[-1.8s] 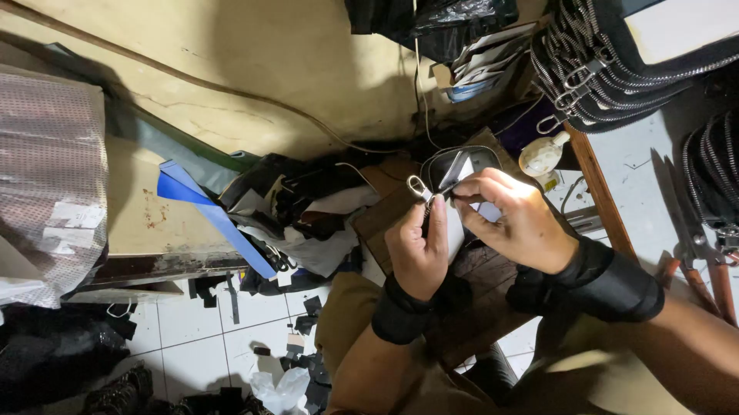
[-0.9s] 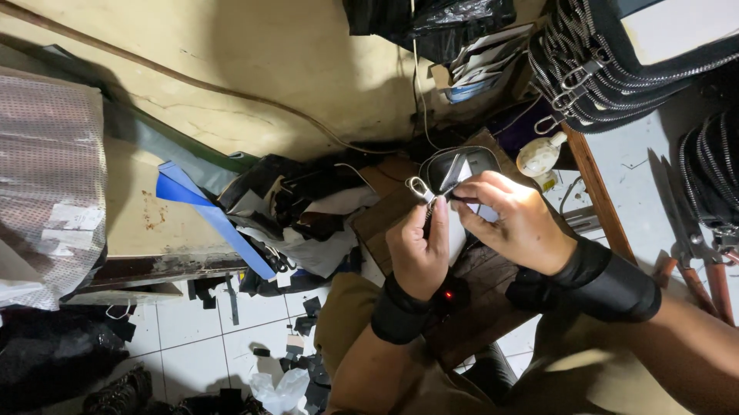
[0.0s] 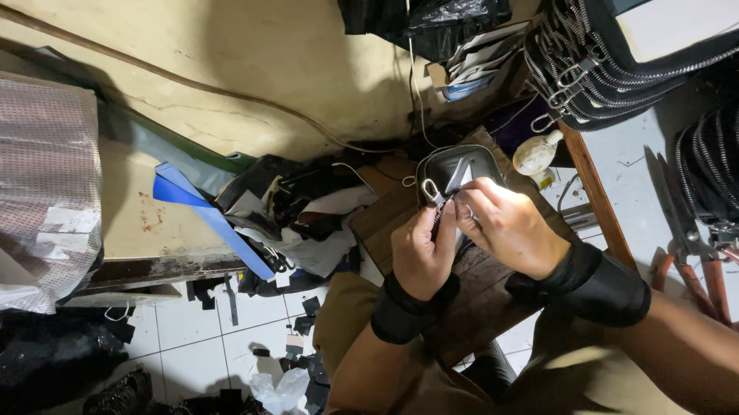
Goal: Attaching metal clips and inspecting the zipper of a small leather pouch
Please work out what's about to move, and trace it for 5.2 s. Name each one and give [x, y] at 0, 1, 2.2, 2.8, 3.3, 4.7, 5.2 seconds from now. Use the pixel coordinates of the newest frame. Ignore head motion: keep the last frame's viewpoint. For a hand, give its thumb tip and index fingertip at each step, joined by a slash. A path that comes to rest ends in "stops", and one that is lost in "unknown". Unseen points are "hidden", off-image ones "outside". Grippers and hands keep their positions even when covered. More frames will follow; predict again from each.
black zippered leather pouch with white lining: [455, 196] [451, 206] [451, 219] [460, 215] [458, 221] [459, 229] [455, 226]
left hand: [457, 203]/[453, 216] [449, 201]/[449, 217] [433, 203]/[437, 219] [435, 210]/[435, 187] [453, 215]/[448, 205] [446, 212]/[450, 217] [437, 207]/[440, 212]
right hand: [458, 199]/[458, 202] [459, 205]/[459, 202] [479, 204]/[471, 180] [475, 188]/[480, 181] [464, 192]/[466, 194] [469, 185]/[470, 191] [462, 196]/[459, 188]

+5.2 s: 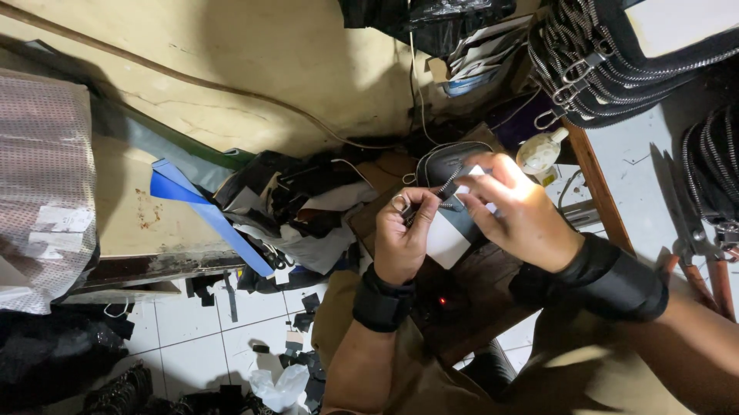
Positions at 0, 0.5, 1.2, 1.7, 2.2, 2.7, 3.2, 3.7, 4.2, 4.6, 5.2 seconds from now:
black zippered leather pouch with white lining: [454, 221] [449, 221] [451, 217] [448, 195] [458, 193] [456, 192] [456, 192] [459, 190] [458, 193] [455, 192] [435, 196]
left hand: [436, 201]/[439, 207] [437, 199]/[440, 204] [441, 200]/[444, 206] [439, 202]/[440, 207] [457, 214]/[454, 213] [453, 213]/[451, 212] [452, 209]/[450, 210] [455, 211]/[452, 210] [451, 209]/[447, 209] [446, 212]/[443, 211] [411, 192]/[410, 195]
right hand: [462, 191]/[459, 182] [461, 195]/[467, 189] [456, 200]/[464, 197] [465, 200]/[462, 199] [460, 200]/[460, 206] [461, 202]/[459, 206] [461, 200]/[458, 206] [461, 199]/[460, 207] [457, 200]/[457, 211] [452, 200]/[451, 210] [473, 193]/[472, 202]

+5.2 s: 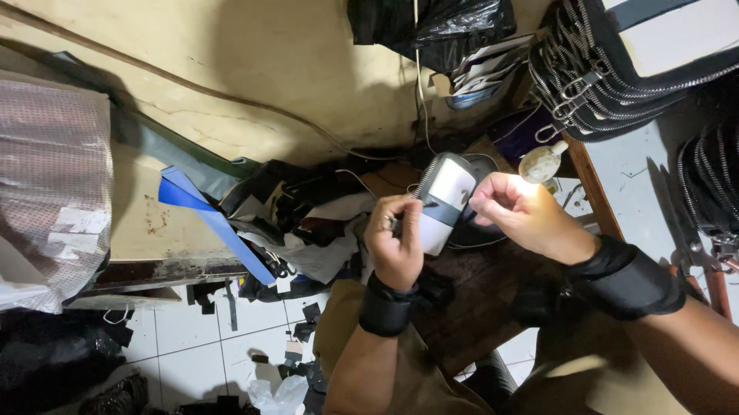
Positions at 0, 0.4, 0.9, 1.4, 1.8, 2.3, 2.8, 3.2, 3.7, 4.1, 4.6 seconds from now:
black zippered leather pouch with white lining: [442, 204] [447, 209] [444, 210] [447, 210] [450, 213] [464, 212] [465, 207] [464, 206] [461, 205] [461, 207] [446, 207]
left hand: [419, 200]/[418, 203] [423, 200]/[428, 207] [402, 197]/[409, 203] [409, 203]/[409, 207] [415, 204]/[409, 214] [439, 203]/[426, 207] [439, 198]/[425, 197] [439, 198]/[426, 192] [438, 197]/[425, 193] [443, 201]/[431, 198] [441, 203]/[430, 203]
right hand: [478, 202]/[477, 211] [460, 222]/[458, 202] [473, 202]/[482, 192] [480, 207]/[480, 171] [481, 207]/[479, 176] [451, 230]/[450, 209] [461, 228]/[468, 222] [461, 226]/[463, 231] [469, 220]/[464, 212] [459, 220]/[459, 221] [463, 221]/[469, 219]

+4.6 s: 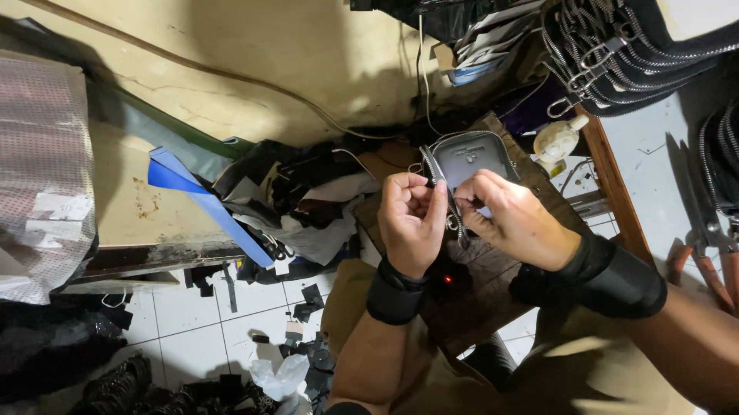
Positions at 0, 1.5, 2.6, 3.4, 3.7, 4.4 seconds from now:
black zippered leather pouch with white lining: [445, 190] [437, 181] [435, 176] [430, 175] [436, 170] [453, 212]
left hand: [440, 185]/[428, 186] [443, 189]/[428, 190] [442, 191]/[427, 191] [437, 187]/[421, 189] [429, 186]/[413, 185] [454, 200]/[419, 162]
right hand: [462, 204]/[468, 202] [461, 202]/[462, 199] [464, 202]/[465, 201] [467, 196]/[467, 197] [466, 211]/[469, 199] [481, 183]/[469, 174]

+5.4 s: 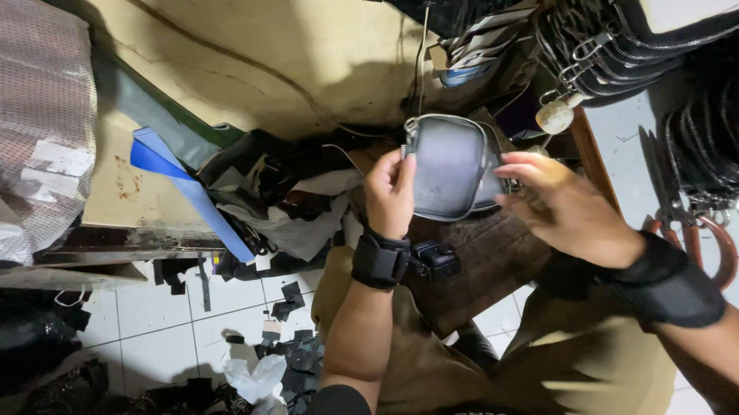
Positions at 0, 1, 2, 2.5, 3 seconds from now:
black zippered leather pouch with white lining: [445, 167] [467, 167] [486, 169] [500, 167] [502, 173]
large orange-handled scissors: [677, 216] [689, 214] [694, 211] [676, 230] [673, 235]
left hand: [413, 160]/[413, 151] [435, 164]/[434, 162] [445, 165]/[448, 159] [453, 163]/[457, 157] [456, 168]/[460, 161]
right hand: [503, 206]/[498, 175] [689, 225]/[712, 188] [728, 215]/[717, 180] [726, 233]/[701, 231] [671, 280]/[653, 215]

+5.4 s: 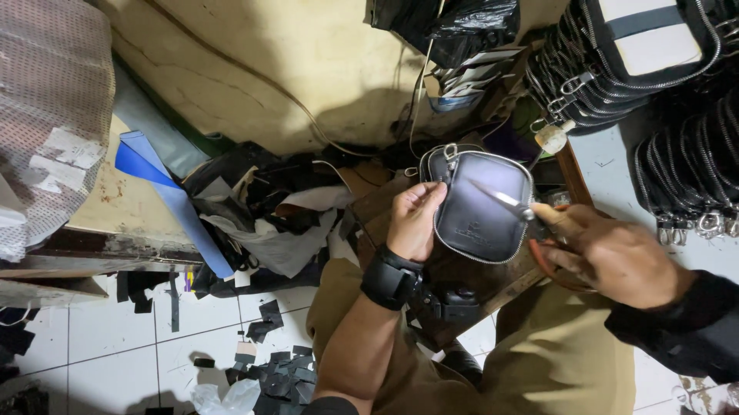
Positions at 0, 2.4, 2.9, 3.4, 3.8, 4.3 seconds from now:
black zippered leather pouch with white lining: [483, 207] [464, 178] stops
large orange-handled scissors: [535, 221] [685, 257] stops
black zippered leather pouch with white lining: hidden [732, 109] [457, 251] [467, 233] [482, 239] [481, 239]
left hand: [443, 189]/[447, 188] [492, 204]/[470, 162] [429, 257]/[412, 246] [444, 233]/[425, 199] [464, 234]/[460, 207] [454, 221]/[456, 209]
right hand: [573, 239]/[550, 210] outside [528, 214]/[513, 202] [482, 222]/[480, 212] [487, 212]/[493, 213] [491, 209]/[491, 206]

